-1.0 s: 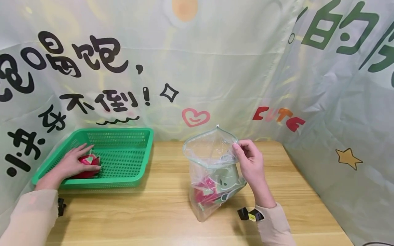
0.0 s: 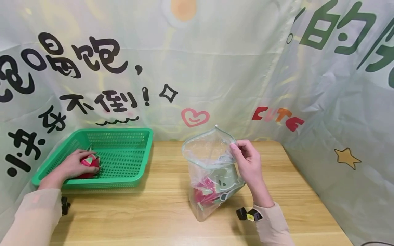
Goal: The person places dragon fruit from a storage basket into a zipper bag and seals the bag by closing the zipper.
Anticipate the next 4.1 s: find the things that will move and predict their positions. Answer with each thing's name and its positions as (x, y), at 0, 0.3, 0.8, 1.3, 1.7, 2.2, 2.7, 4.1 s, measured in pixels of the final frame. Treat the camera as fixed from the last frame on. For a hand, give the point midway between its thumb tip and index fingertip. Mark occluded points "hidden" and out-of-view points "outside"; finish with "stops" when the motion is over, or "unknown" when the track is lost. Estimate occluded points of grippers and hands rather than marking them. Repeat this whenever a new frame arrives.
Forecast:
pink dragon fruit with green leaves: (88, 166) (89, 166) (89, 163) (94, 155) (100, 152) (110, 147) (125, 142) (183, 132)
left hand: (98, 162) (98, 161) (99, 155) (103, 149) (108, 146) (118, 143) (132, 140) (188, 127)
right hand: (236, 147) (236, 147) (237, 147) (236, 147) (236, 147) (235, 147) (235, 147) (228, 150)

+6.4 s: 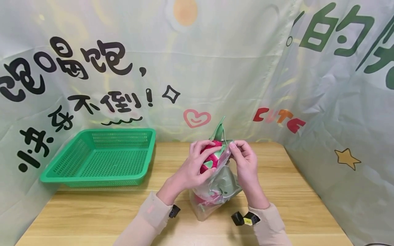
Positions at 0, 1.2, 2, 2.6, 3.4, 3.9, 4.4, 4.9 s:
pink dragon fruit with green leaves: (212, 156) (217, 160) (216, 163) (214, 159) (209, 164) (200, 171) (188, 171) (175, 165)
clear zipper bag with green cartoon print: (215, 183) (218, 183) (218, 183) (217, 182) (216, 175) (213, 172) (200, 173) (187, 172)
left hand: (221, 159) (217, 158) (203, 162) (196, 150) (191, 137) (189, 135) (171, 138) (160, 137)
right hand: (234, 146) (248, 143) (247, 144) (248, 143) (254, 140) (253, 142) (230, 147) (199, 141)

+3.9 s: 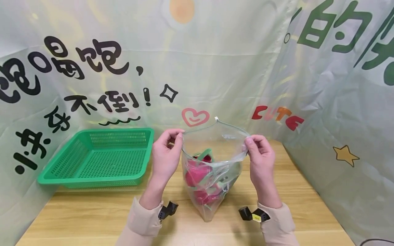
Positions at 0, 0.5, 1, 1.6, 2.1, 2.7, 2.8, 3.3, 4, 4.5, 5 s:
pink dragon fruit with green leaves: (199, 171) (186, 170) (173, 164) (174, 159) (175, 159) (183, 163) (185, 163) (187, 163) (187, 154) (198, 156) (204, 157)
clear zipper bag with green cartoon print: (212, 171) (199, 172) (186, 171) (188, 170) (192, 170) (196, 171) (197, 171) (198, 173) (200, 169) (202, 167) (205, 168)
left hand: (187, 134) (169, 138) (158, 136) (161, 137) (165, 139) (173, 141) (176, 143) (181, 148) (183, 164) (167, 158) (174, 143)
right hand: (251, 140) (229, 145) (197, 140) (186, 142) (208, 139) (214, 131) (214, 131) (214, 132) (219, 134) (223, 134) (225, 133)

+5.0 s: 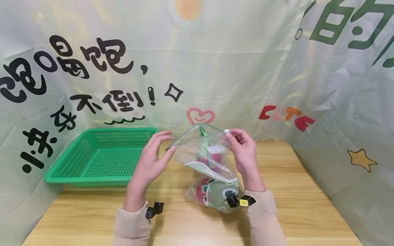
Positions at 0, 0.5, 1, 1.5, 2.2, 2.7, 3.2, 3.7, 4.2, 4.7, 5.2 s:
left hand: (178, 144) (213, 128) (225, 134) (225, 135) (223, 134) (221, 134) (219, 133) (215, 132) (211, 132) (207, 133) (204, 133)

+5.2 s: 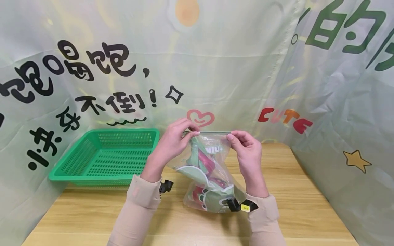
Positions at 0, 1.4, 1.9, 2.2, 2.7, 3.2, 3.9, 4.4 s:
left hand: (202, 133) (196, 135) (196, 137) (196, 137) (195, 138) stops

